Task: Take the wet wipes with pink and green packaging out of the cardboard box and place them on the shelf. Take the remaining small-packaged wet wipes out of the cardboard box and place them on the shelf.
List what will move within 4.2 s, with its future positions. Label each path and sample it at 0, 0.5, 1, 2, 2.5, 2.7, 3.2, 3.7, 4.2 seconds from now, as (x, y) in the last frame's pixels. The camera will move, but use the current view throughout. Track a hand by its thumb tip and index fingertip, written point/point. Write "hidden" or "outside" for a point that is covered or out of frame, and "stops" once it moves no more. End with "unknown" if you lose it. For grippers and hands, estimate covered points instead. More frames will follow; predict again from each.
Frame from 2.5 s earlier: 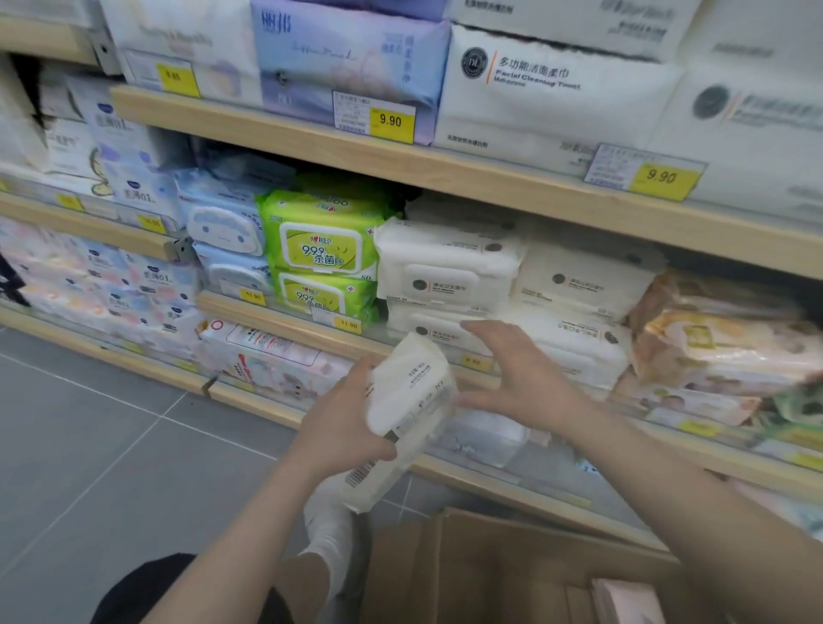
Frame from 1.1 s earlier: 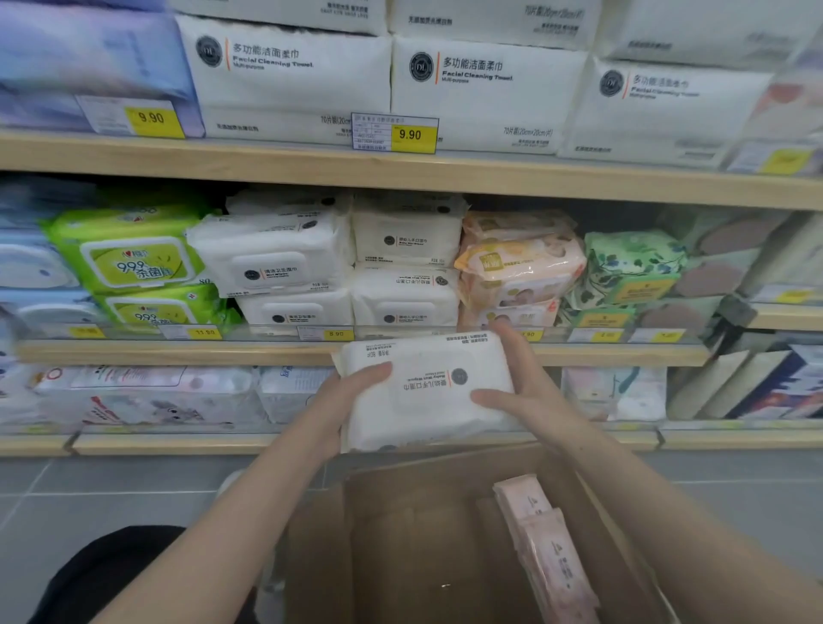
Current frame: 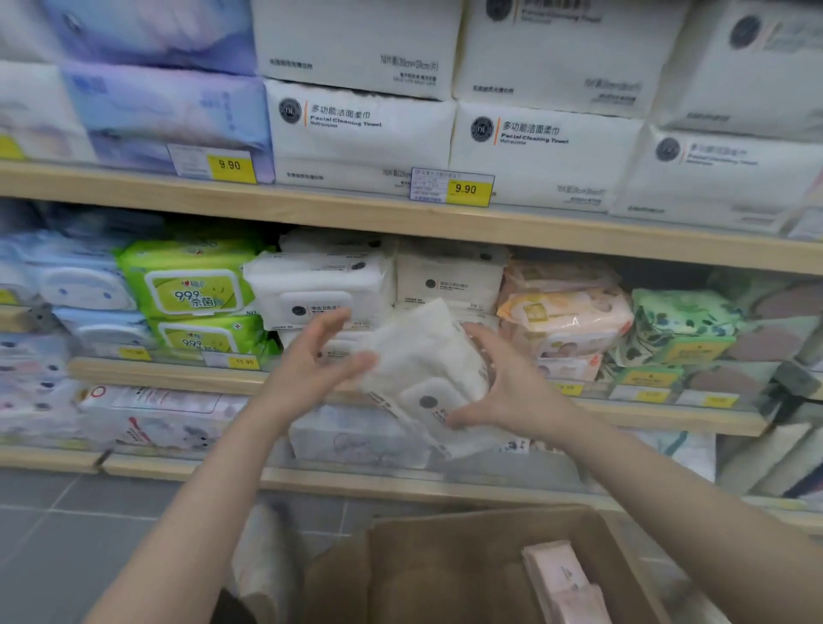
large white baby wipes pack: (431, 380) (429, 316) (435, 302) (418, 301) stops
small pink wipes pack: (581, 607) hidden hidden outside outside (561, 610) (482, 555) (453, 500) (404, 457)
small pink wipes pack: (556, 566) (556, 566) (556, 566) (556, 566) (556, 566) (556, 566) (550, 570) (551, 534) (465, 436)
left hand: (381, 350)/(362, 312) (344, 295)/(357, 261) (348, 304)/(357, 265) (507, 555)/(511, 499) (502, 561)/(504, 505) (531, 581)/(517, 534) (473, 565)/(473, 552) (439, 506)/(444, 499) (390, 465)/(393, 460)
right hand: (442, 422)/(454, 326) (443, 315)/(406, 266) (448, 309)/(423, 257) (595, 611)/(592, 580) outside/(601, 617) (558, 612)/(560, 603) (564, 588)/(572, 566) (566, 535)/(566, 528) (481, 436)/(480, 432)

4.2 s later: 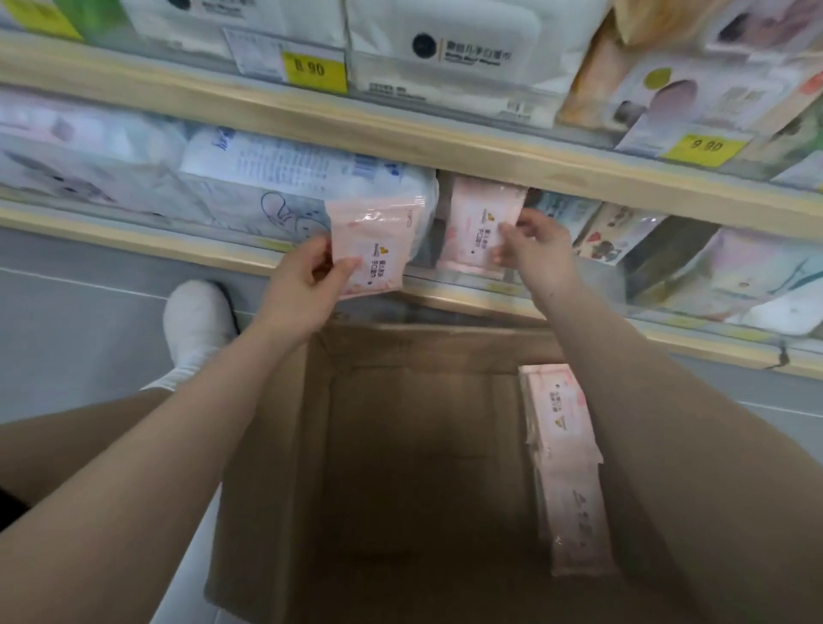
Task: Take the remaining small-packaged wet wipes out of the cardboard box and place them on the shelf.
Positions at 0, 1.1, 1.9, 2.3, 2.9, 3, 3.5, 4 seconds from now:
small pink wipes pack: (373, 244) (481, 222) (456, 222) stops
small pink wipes pack: (579, 518) (579, 518) (579, 518) (572, 506) (549, 510) (553, 507) (467, 438) (414, 421)
small pink wipes pack: (559, 410) (559, 410) (559, 410) (559, 410) (559, 410) (559, 410) (522, 419) (481, 410)
left hand: (352, 254)/(358, 247) (385, 260)/(397, 199) (441, 328)/(454, 255) (481, 406)/(514, 332) (481, 401)/(513, 330) (495, 405)/(513, 337) (466, 440)/(463, 416) (410, 420)/(407, 403)
right hand: (507, 228)/(506, 221) (496, 245)/(493, 235) (528, 282)/(532, 261) (593, 469)/(601, 451) (580, 493)/(585, 486) (573, 487)/(575, 488) (522, 434)/(515, 425) (489, 423)/(508, 403)

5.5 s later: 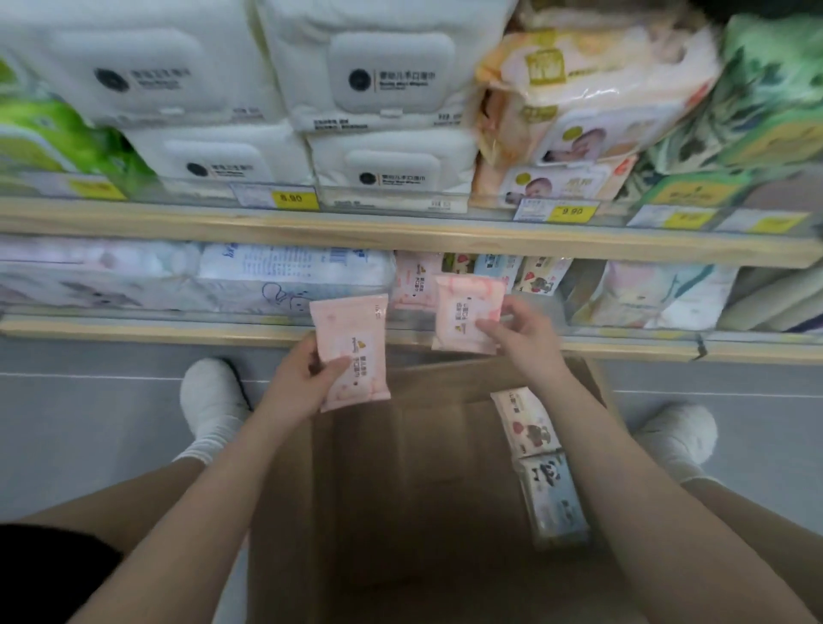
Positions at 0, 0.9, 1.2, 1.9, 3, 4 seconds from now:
small pink wipes pack: (352, 351) (379, 351) (433, 320) (415, 286) stops
small pink wipes pack: (467, 313) (413, 274) (413, 274) hidden hidden hidden
small cream bear wipes pack: (526, 422) (526, 422) (526, 422) hidden (522, 418) (441, 437)
left hand: (346, 356)/(341, 337) (377, 359)/(375, 338) (408, 367)/(398, 337) (361, 395)/(367, 359) (526, 423)/(500, 411) (443, 442)/(434, 428)
right hand: (479, 322)/(480, 310) (414, 339)/(407, 322) (449, 328)/(443, 310) (428, 290)/(441, 285) (605, 415)/(600, 406) (536, 419)/(537, 398)

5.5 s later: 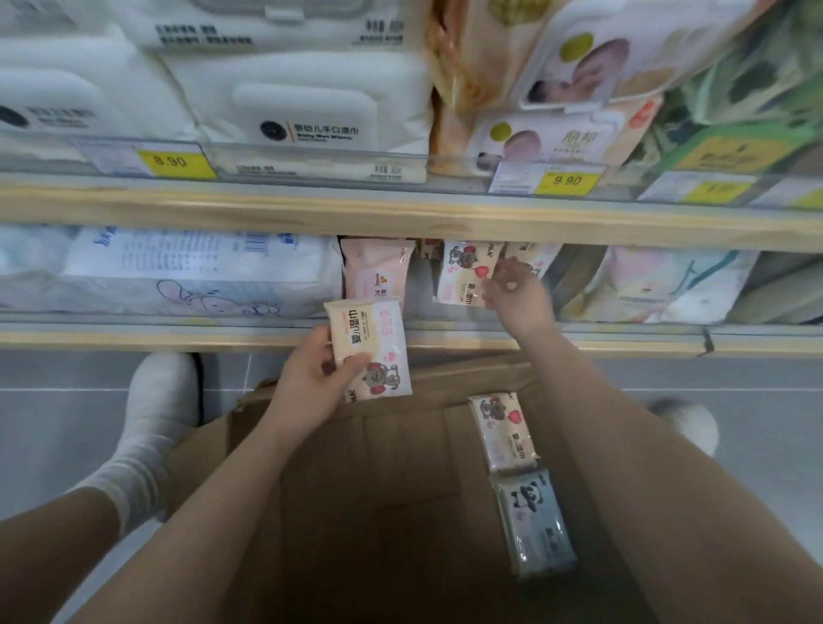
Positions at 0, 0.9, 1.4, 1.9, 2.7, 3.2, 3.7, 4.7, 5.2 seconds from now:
small cream bear wipes pack: (369, 349) (470, 277) (466, 279) (466, 279) (466, 279) (466, 279) (466, 279) hidden hidden
small cream bear wipes pack: (503, 431) (503, 431) (503, 431) (503, 431) (517, 432) (493, 429) (524, 415) (468, 293) (468, 293)
small blue panda wipes pack: (534, 521) (534, 521) (534, 521) (540, 521) (418, 456) (395, 466) (402, 430) (408, 359) (476, 277)
left hand: (366, 352)/(357, 328) (406, 381)/(415, 365) (432, 401)/(445, 372) (522, 504)/(507, 468) (408, 454)/(405, 445) (378, 455)/(378, 448) (380, 414)/(382, 403) (387, 347)/(389, 332) (403, 380)/(398, 349)
right hand: (484, 278)/(488, 268) (494, 283)/(496, 298) (562, 342)/(566, 321) (628, 474)/(616, 466) (533, 457)/(535, 439) (516, 440)/(524, 427) (530, 422)/(535, 414) (461, 326)/(467, 311) (482, 296)/(500, 302)

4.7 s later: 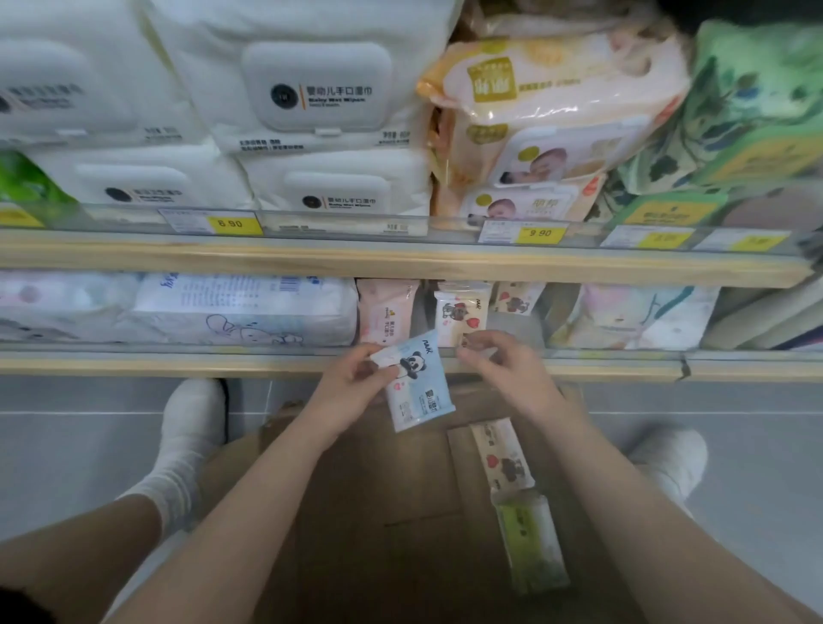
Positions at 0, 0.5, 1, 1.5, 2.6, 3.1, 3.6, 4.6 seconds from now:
small blue panda wipes pack: (414, 380) (470, 310) (463, 322) (450, 319) stops
small green dinosaur wipes pack: (531, 544) (531, 544) (531, 544) (531, 544) (539, 546) (524, 530) (402, 488) (429, 379)
small cream bear wipes pack: (502, 455) (502, 455) (502, 455) (502, 455) (502, 455) (502, 455) (496, 444) (518, 314)
left hand: (396, 369)/(398, 357) (409, 399)/(405, 373) (399, 413)/(401, 397) (395, 415)/(400, 398) (529, 536)/(506, 512) (494, 515)/(492, 508) (381, 477)/(381, 469) (402, 360)/(409, 349)
right hand: (457, 352)/(463, 340) (475, 327)/(491, 332) (478, 334)/(490, 340) (465, 331)/(470, 319) (594, 466)/(589, 450) (604, 475)/(603, 455) (499, 457)/(520, 437) (525, 329)/(532, 327)

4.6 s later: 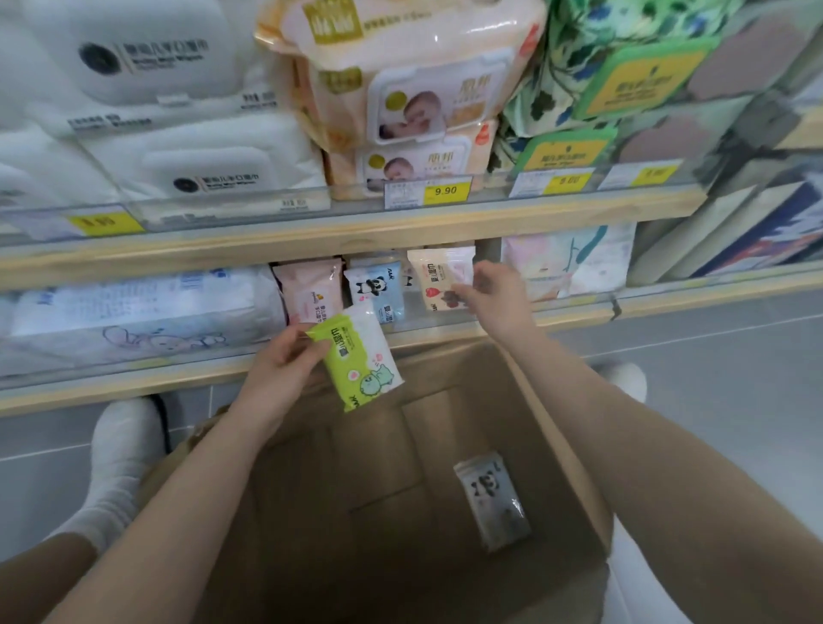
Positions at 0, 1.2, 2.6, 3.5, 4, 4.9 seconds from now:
small green dinosaur wipes pack: (356, 356) (442, 277) (451, 274) stops
small blue panda wipes pack: (491, 501) (491, 501) (495, 501) (358, 484) (375, 477) (382, 319)
small cream bear wipes pack: hidden hidden hidden (474, 476) (460, 471) (454, 284)
left hand: (327, 342)/(333, 330) (394, 369)/(387, 351) (481, 511)/(464, 472) (349, 502)/(337, 477) (370, 487)/(363, 461) (372, 326)/(367, 303)
right hand: (451, 292)/(457, 289) (466, 285)/(461, 279) (558, 449)/(554, 449) (473, 492)/(482, 461) (476, 470)/(478, 457) (466, 282)/(472, 285)

